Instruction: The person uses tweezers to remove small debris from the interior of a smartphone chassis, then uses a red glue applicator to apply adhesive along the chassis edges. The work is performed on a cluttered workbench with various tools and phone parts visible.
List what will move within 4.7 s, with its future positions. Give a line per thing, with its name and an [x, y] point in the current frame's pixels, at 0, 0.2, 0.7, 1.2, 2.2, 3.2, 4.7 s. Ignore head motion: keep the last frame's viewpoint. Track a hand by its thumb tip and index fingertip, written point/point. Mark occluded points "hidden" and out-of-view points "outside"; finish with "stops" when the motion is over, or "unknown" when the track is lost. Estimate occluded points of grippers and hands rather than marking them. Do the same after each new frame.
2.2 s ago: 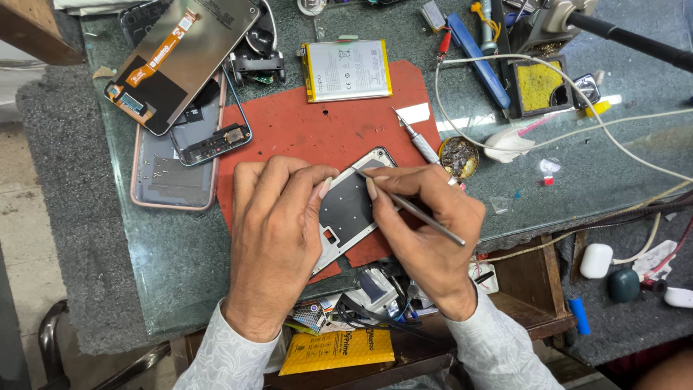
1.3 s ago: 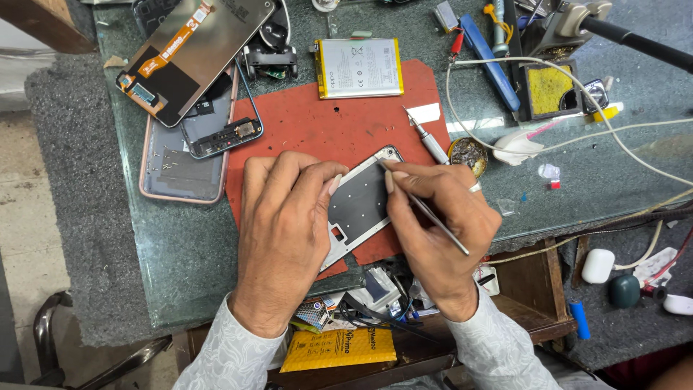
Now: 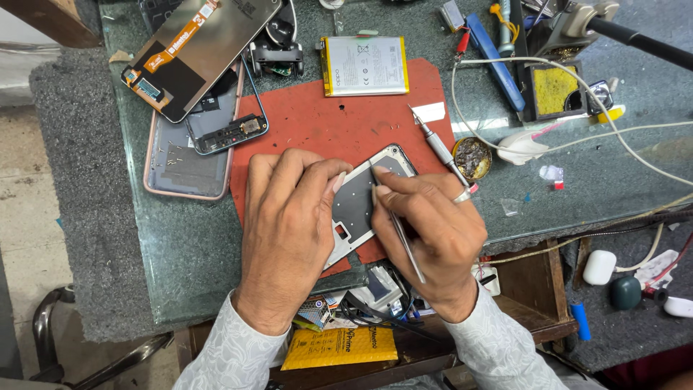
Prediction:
metal tweezers: [397, 224] [401, 226] [401, 221] [394, 229] [436, 215] [427, 228] [398, 229]
left hand: [336, 184]/[343, 168] [335, 185]/[342, 169] [333, 185]/[343, 167] [333, 185]/[343, 167] [310, 197]/[318, 187] [312, 208]/[320, 192] [330, 202]/[340, 177]
right hand: [374, 199]/[384, 192] [376, 200]/[382, 193] [380, 199]/[384, 190] [366, 209]/[372, 203] [399, 205]/[414, 203] [386, 227]/[397, 213] [368, 210]/[374, 204]

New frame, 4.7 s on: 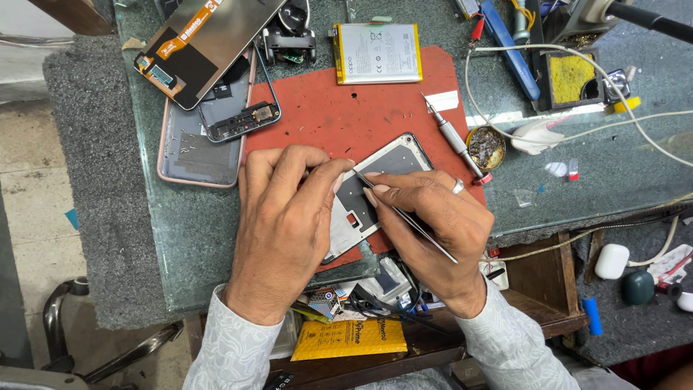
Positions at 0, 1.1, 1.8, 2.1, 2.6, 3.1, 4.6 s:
metal tweezers: [406, 217] [406, 216] [427, 204] [426, 205] [429, 207] [430, 210] [427, 213]
left hand: [337, 190]/[347, 164] [333, 189]/[345, 163] [355, 177]/[352, 160] [346, 185]/[341, 180] [341, 183]/[340, 178] [315, 161]/[297, 173] [346, 192]/[340, 177]
right hand: [375, 198]/[382, 191] [373, 197]/[380, 192] [394, 181]/[403, 173] [395, 178]/[404, 173] [397, 178]/[405, 173] [396, 185]/[406, 182] [392, 187]/[402, 185]

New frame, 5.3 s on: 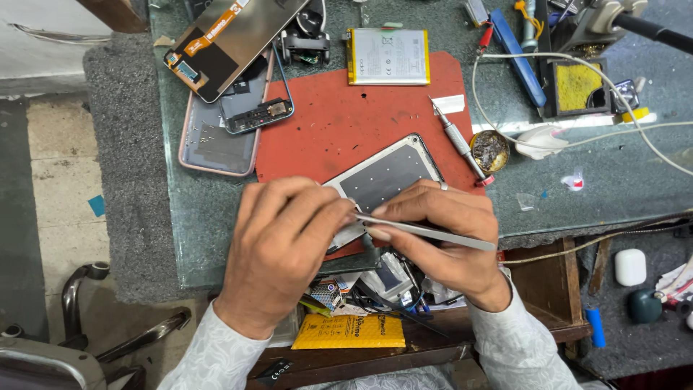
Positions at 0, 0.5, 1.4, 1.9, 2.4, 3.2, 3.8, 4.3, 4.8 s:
metal tweezers: [426, 232] [440, 198] [429, 193] [419, 187] [434, 177] [417, 180] [410, 184] [407, 185] [418, 185]
smartphone chassis with black and silver plate: [374, 192] [362, 194] [354, 198] stops
left hand: [347, 223]/[346, 202] [365, 251]/[328, 168] [356, 229]/[345, 193] stops
right hand: [387, 231]/[386, 215] [400, 194]/[403, 177] [387, 185]/[391, 174] [380, 185]/[380, 171] [384, 179]/[390, 167] [371, 178]/[377, 168] [365, 183]/[371, 172] [364, 181]/[368, 169] [372, 174]/[378, 170]

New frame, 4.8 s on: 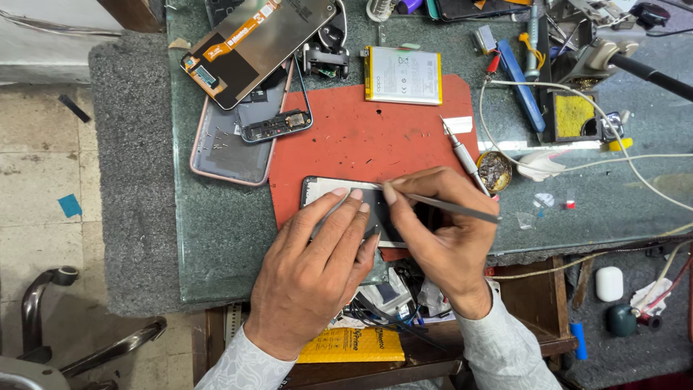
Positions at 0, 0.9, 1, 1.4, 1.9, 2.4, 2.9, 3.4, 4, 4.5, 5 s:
metal tweezers: [435, 203] [440, 228] [456, 217] [434, 211] [422, 215] [425, 209] [418, 201] [430, 205] [414, 196] [434, 200] [429, 199]
left hand: [372, 243]/[362, 207] [356, 231]/[341, 228] [317, 222]/[303, 229] [290, 234]/[277, 212] [356, 230]/[350, 212] [354, 230]/[348, 214] stops
right hand: [390, 189]/[397, 185] [398, 235]/[402, 226] [409, 218]/[419, 212] [394, 204]/[396, 192] [389, 203]/[389, 194] [387, 199]/[386, 189] [385, 200]/[382, 188] [391, 201]/[386, 189] [378, 196]/[380, 185] [393, 197]/[387, 185] [388, 194]/[383, 182]

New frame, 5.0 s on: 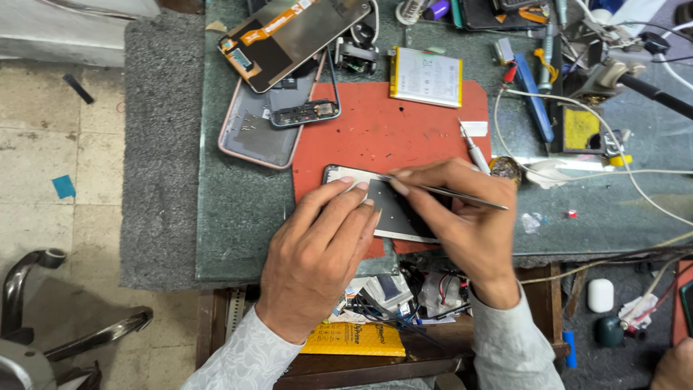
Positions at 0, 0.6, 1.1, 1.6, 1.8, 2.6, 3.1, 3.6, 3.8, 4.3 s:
metal tweezers: [445, 193] [439, 194] [473, 223] [493, 222] [493, 218] [524, 229] [479, 234] [475, 228] [474, 230] [470, 233]
left hand: [374, 221]/[366, 206] [371, 223]/[365, 204] [374, 225]/[368, 198] [360, 232]/[364, 228] [358, 224]/[348, 229] [401, 243]/[381, 169] [397, 243]/[359, 182] [432, 231]/[412, 156] [428, 226]/[412, 155] [425, 227]/[409, 158]
right hand: [406, 187]/[402, 174] [405, 193]/[403, 184] [425, 218]/[433, 210] [451, 215]/[458, 203] [454, 197]/[461, 191] [486, 202]/[498, 203] [451, 208]/[461, 202] [448, 202]/[458, 196] stops

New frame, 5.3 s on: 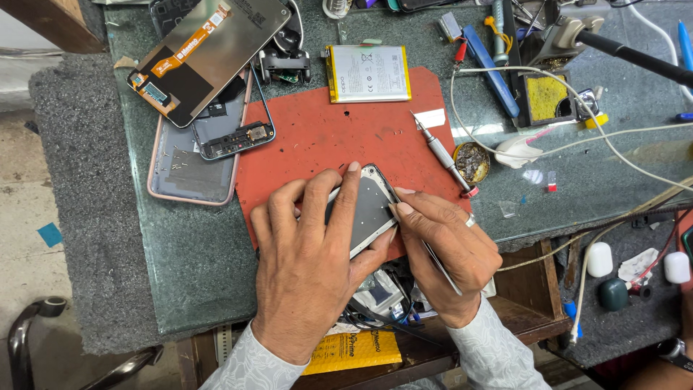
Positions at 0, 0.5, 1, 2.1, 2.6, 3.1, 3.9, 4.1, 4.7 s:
metal tweezers: [426, 244] [428, 242] [426, 240] [432, 243] [440, 225] [464, 235] [437, 245] [439, 243] [440, 231]
smartphone chassis with black and silver plate: [337, 225] [337, 225] [337, 227] [338, 228] [342, 233] [341, 237] [344, 240] [350, 239] [343, 242]
left hand: [389, 238]/[353, 171] [390, 239]/[351, 169] [390, 242]/[352, 171] [389, 242]/[354, 172] [375, 209]/[380, 160] [379, 177]/[389, 172] [374, 164]/[384, 154] [371, 159]/[383, 149] [43, 301]/[28, 305]
right hand: [397, 214]/[400, 204] [398, 213]/[403, 203] [396, 211]/[404, 203] [395, 212]/[408, 210] [410, 203]/[418, 199] [426, 208]/[436, 210] [401, 215]/[415, 213] [402, 212]/[415, 211] [408, 209]/[415, 200]

